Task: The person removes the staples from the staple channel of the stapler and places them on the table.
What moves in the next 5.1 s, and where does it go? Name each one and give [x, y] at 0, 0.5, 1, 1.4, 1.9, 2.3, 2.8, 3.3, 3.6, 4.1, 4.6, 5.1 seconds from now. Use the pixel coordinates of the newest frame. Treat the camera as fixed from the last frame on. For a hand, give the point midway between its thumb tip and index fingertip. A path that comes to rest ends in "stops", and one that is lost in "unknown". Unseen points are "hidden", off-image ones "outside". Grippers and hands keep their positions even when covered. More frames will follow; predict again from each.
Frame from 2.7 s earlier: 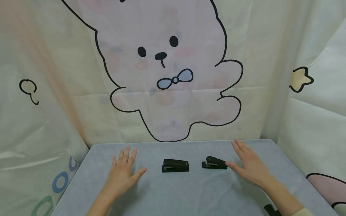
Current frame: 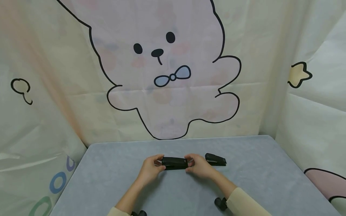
black stapler: [175, 163] [175, 163] [175, 165] [177, 168] [181, 177] [185, 184] stops
left hand: [167, 163] [167, 163] [167, 164] [169, 168] [173, 177] [177, 186] [176, 187] [170, 190] [172, 190] stops
right hand: [187, 165] [187, 165] [188, 167] [190, 172] [195, 182] [199, 188] [197, 187] [185, 184] [181, 185] stops

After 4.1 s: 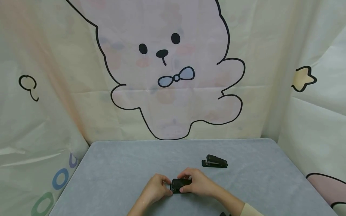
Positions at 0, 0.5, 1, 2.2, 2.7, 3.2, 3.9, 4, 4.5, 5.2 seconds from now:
black stapler: [183, 185] [183, 185] [184, 185] [186, 186] [187, 187] [189, 187] [190, 187] [190, 187] [193, 187] [198, 186]
right hand: [180, 187] [180, 186] [182, 185] [189, 182] [194, 182] [199, 180] [204, 178] [205, 178] [211, 178] [219, 180]

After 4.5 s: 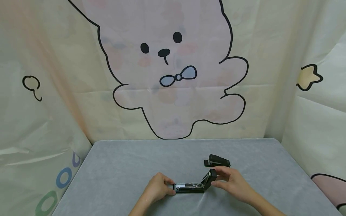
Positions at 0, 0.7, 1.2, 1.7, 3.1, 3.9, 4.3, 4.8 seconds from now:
black stapler: [195, 187] [200, 186] [202, 187] [202, 186] [194, 188] [206, 184] stops
right hand: [214, 178] [222, 180] [225, 185] [226, 184] [197, 185] [187, 191] [187, 191] [186, 187]

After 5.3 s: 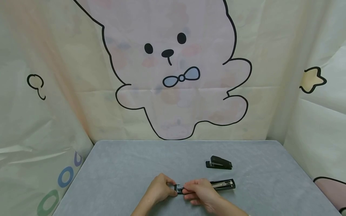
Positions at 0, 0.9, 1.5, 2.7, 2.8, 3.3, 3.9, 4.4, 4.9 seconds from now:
black stapler: [210, 186] [198, 189] [203, 188] stops
silver strip of staples: [181, 186] [192, 182] [209, 177] [248, 176] [251, 178] [255, 185] [255, 187] stops
right hand: [186, 189] [198, 183] [215, 180] [257, 178] [259, 179] [261, 187] [262, 189] [262, 186] [257, 179]

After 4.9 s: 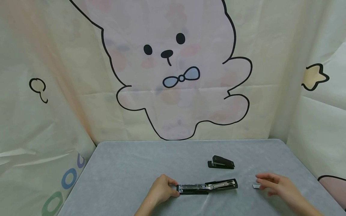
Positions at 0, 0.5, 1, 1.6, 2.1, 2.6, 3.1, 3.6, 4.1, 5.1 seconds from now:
black stapler: [207, 188] [207, 188] [206, 188] [206, 188] [204, 187] [191, 184] [180, 182] [168, 177] [158, 175] [155, 176]
left hand: [181, 194] [181, 194] [181, 194] [182, 194] [180, 193] [168, 191] [157, 188] [146, 182] [137, 179] [134, 182]
right hand: [259, 178] [247, 182] [237, 184] [233, 184] [230, 184] [218, 181] [205, 177] [191, 173] [179, 171] [180, 171]

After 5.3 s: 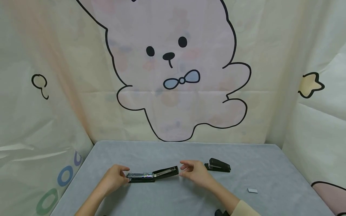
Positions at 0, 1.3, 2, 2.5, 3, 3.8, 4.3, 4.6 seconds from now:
left hand: [131, 177] [182, 171] [206, 168] [212, 164] [215, 163] [216, 165] [216, 168] [216, 171]
right hand: [181, 169] [227, 170] [236, 167] [233, 167] [231, 167] [230, 170] [231, 172] [231, 176]

